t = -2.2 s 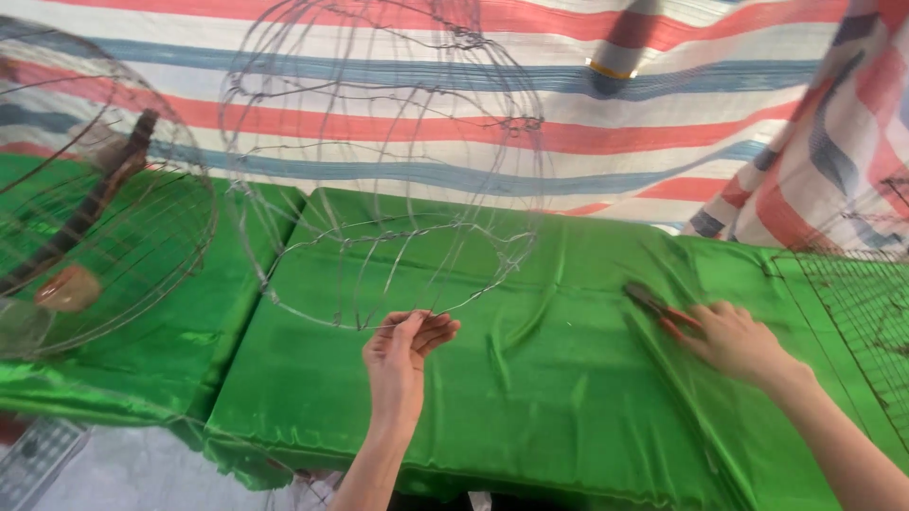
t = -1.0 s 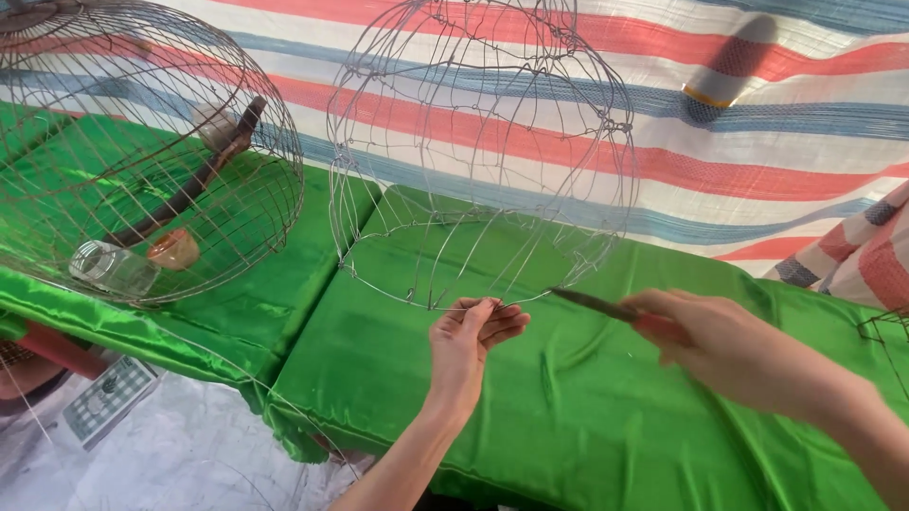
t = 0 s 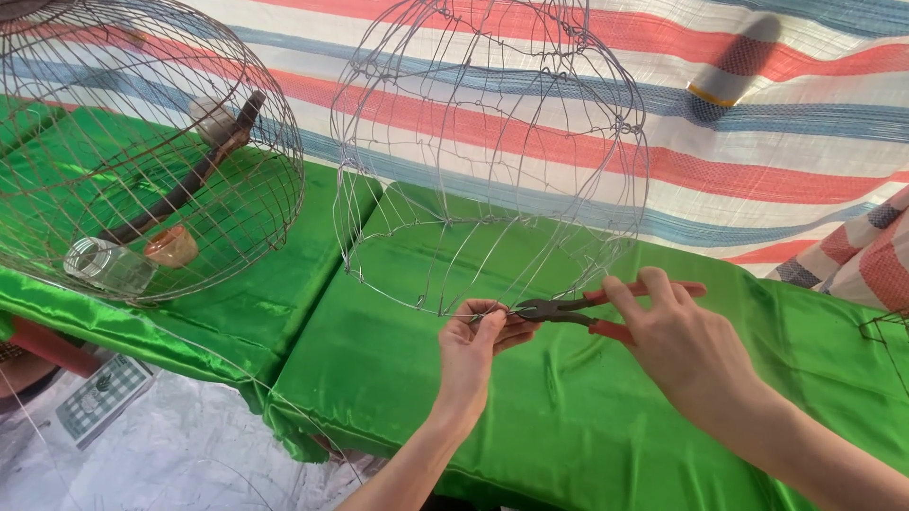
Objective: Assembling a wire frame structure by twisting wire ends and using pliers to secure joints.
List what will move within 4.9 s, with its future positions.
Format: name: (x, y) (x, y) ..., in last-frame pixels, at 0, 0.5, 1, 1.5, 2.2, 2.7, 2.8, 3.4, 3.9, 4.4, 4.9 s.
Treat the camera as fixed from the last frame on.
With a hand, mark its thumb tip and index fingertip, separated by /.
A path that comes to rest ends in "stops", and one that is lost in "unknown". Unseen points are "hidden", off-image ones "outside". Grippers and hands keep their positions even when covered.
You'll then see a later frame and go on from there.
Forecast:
silver wire cage frame: (490, 145) (491, 145) (491, 144) (491, 146) (490, 146) (496, 149) (496, 149) (497, 155) (499, 154) (496, 175) (492, 194)
red-handled pliers: (594, 311) (591, 313) (589, 316) (587, 315) (588, 315) (591, 352) (589, 357) (591, 381) (588, 393) (703, 333) (676, 112)
left hand: (502, 312)/(502, 309) (504, 310)/(505, 310) (502, 311)/(507, 308) (503, 313)/(509, 308) (502, 315)/(509, 303) (515, 317)/(515, 311) (517, 320)/(517, 314) (520, 329)/(526, 322) (518, 327)/(525, 322) (520, 353)/(526, 348) (504, 383)/(514, 375)
right hand: (602, 333)/(606, 285) (598, 330)/(604, 291) (595, 335)/(598, 294) (598, 331)/(597, 292) (607, 327)/(626, 315) (593, 368)/(606, 385) (592, 378)/(626, 406) (603, 373)/(583, 428) (606, 383)/(576, 441) (706, 355)/(683, 361) (630, 156)/(659, 134)

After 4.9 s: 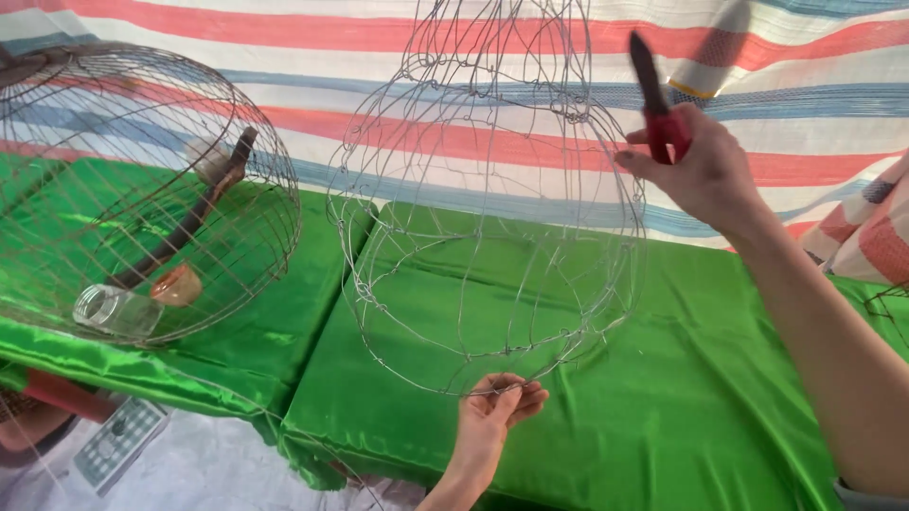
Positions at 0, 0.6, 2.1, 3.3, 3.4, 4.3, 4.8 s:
silver wire cage frame: (486, 206) (485, 194) (555, 147) stops
red-handled pliers: (656, 111) (637, 125) (622, 317) (621, 311) (622, 311) (629, 316) (633, 312)
left hand: (516, 392)/(525, 383) (516, 379)/(523, 374) (531, 296)/(548, 295) (537, 296)/(552, 295) (535, 296)/(553, 295) (543, 299)/(562, 291) (545, 294)/(568, 282)
right hand: (616, 158)/(642, 133) (622, 135)/(631, 116) (625, 331)/(640, 316) (625, 316)/(641, 306) (625, 317)/(642, 305) (640, 322)/(647, 316) (645, 325)/(651, 312)

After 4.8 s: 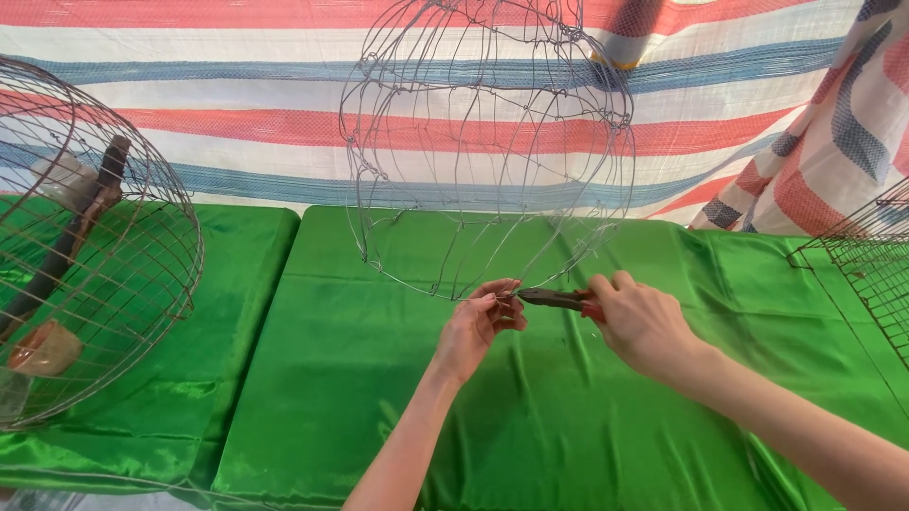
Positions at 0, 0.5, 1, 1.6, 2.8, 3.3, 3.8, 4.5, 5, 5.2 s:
red-handled pliers: (582, 302) (579, 303) (575, 311) (571, 317) (581, 325) (585, 309) (587, 313) (579, 344) (568, 307) (561, 301)
left hand: (492, 297)/(515, 281) (494, 294)/(518, 277) (494, 295)/(519, 276) (495, 297)/(519, 276) (504, 301)/(527, 283) (508, 301)/(529, 283) (509, 304)/(529, 291) (526, 310)/(525, 289) (525, 309)/(516, 299) (523, 310)/(517, 303)
right hand: (596, 315)/(600, 300) (584, 321)/(592, 301) (579, 325)/(593, 310) (572, 335)/(592, 316) (581, 338)/(601, 358) (585, 326)/(614, 337) (585, 327)/(611, 348) (580, 360)/(581, 352) (569, 323)/(572, 297) (558, 310)/(560, 290)

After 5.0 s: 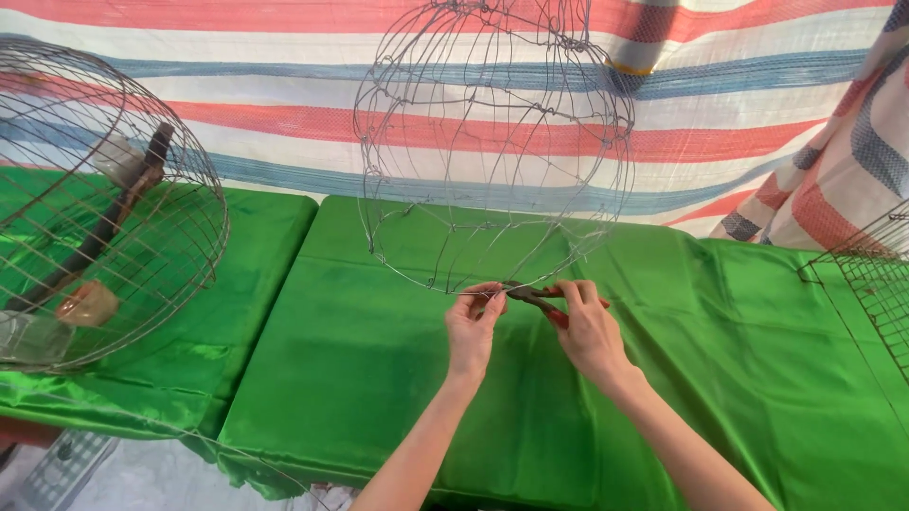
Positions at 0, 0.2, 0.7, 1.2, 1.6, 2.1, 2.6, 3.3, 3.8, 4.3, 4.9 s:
red-handled pliers: (551, 301) (546, 294) (557, 312) (554, 339) (529, 352) (551, 357) (550, 338) (538, 347) stops
left hand: (506, 297)/(499, 288) (504, 299)/(499, 291) (500, 306)/(497, 290) (487, 305)/(494, 286) (484, 299)/(495, 290) (488, 299)/(499, 289) (481, 295)/(496, 283) (481, 286)/(500, 285) stops
right hand: (551, 316)/(556, 291) (542, 303)/(545, 284) (561, 329)/(563, 298) (539, 347)/(548, 338) (516, 345)/(506, 369) (541, 351)/(531, 375) (545, 327)/(529, 358) (533, 339)/(519, 367) (523, 340)/(527, 366) (528, 341)/(539, 372) (523, 344)/(543, 369)

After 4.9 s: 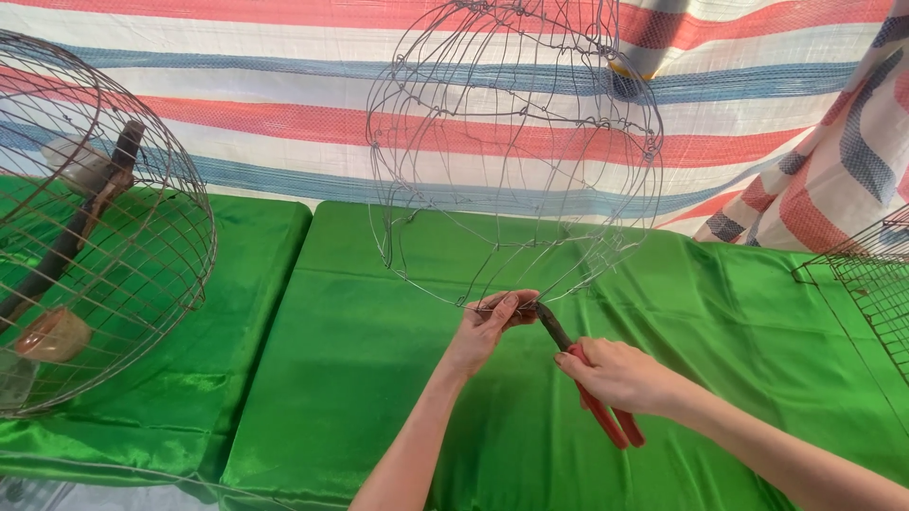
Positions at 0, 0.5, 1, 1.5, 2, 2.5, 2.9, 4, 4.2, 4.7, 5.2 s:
silver wire cage frame: (514, 139) (516, 141) (514, 141) (514, 138) (516, 141) (519, 140) (521, 136) (530, 125) (523, 125) (512, 153) (507, 159)
red-handled pliers: (578, 362) (573, 367) (578, 367) (578, 357) (586, 346) (596, 329) (604, 349) (585, 336) (621, 314) (637, 276) (625, 280)
left hand: (515, 298)/(534, 296) (518, 299)/(538, 299) (516, 300)/(536, 301) (519, 301)/(537, 297) (522, 306)/(538, 300) (526, 304)/(539, 297) (536, 317)/(544, 294) (524, 298)/(533, 286) (499, 291)/(517, 288) (495, 335)/(509, 327) (487, 339)/(502, 332)
right hand: (559, 359)/(580, 384) (555, 364)/(570, 390) (562, 364)/(576, 389) (555, 349)/(575, 377) (563, 338)/(587, 365) (574, 313)/(588, 352) (591, 351)/(599, 369) (572, 330)/(559, 324) (618, 295)/(610, 295) (634, 258)/(631, 270) (614, 261)/(606, 258)

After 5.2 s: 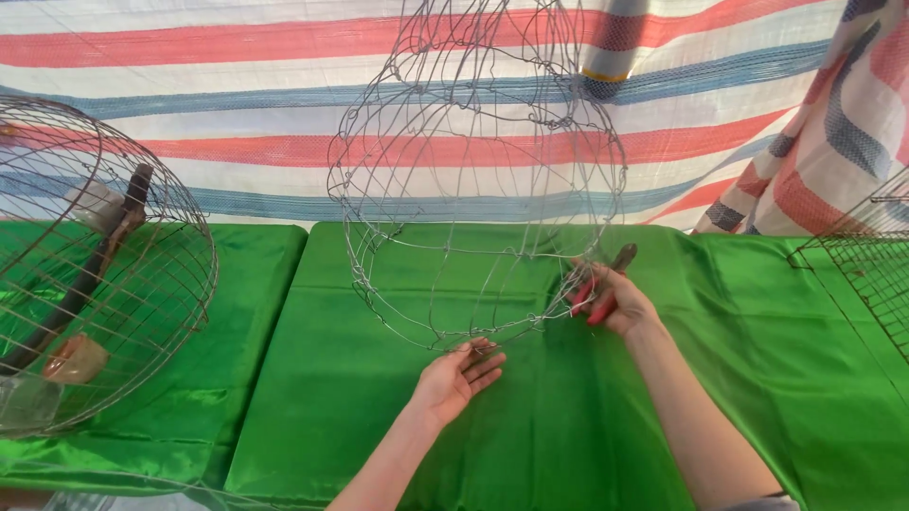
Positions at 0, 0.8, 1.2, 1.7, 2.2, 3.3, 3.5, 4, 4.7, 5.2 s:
silver wire cage frame: (477, 177) (476, 187) (481, 188) (482, 175) (485, 247) (472, 223) (468, 215) (478, 207) (478, 200) (485, 190)
red-handled pliers: (604, 284) (608, 288) (607, 286) (622, 274) (752, 232) (500, 138) (479, 109) (478, 94) (490, 94) (482, 68)
left hand: (469, 349)/(483, 342) (404, 360)/(394, 335) (458, 348)/(464, 343) (471, 278)/(477, 295) (397, 59)/(439, 77) (376, 13)/(355, 46) (397, 55)/(301, 1) (417, 56)/(394, 33) (411, 58)/(393, 37) (410, 62)/(388, 40)
right hand: (591, 266)/(585, 264) (597, 275)/(601, 270) (598, 270)/(600, 267) (612, 262)/(617, 253) (726, 227)/(708, 202) (487, 130)/(468, 122) (463, 108)/(442, 102) (451, 99)/(440, 100) (445, 97)/(445, 108) (439, 82)/(417, 73)

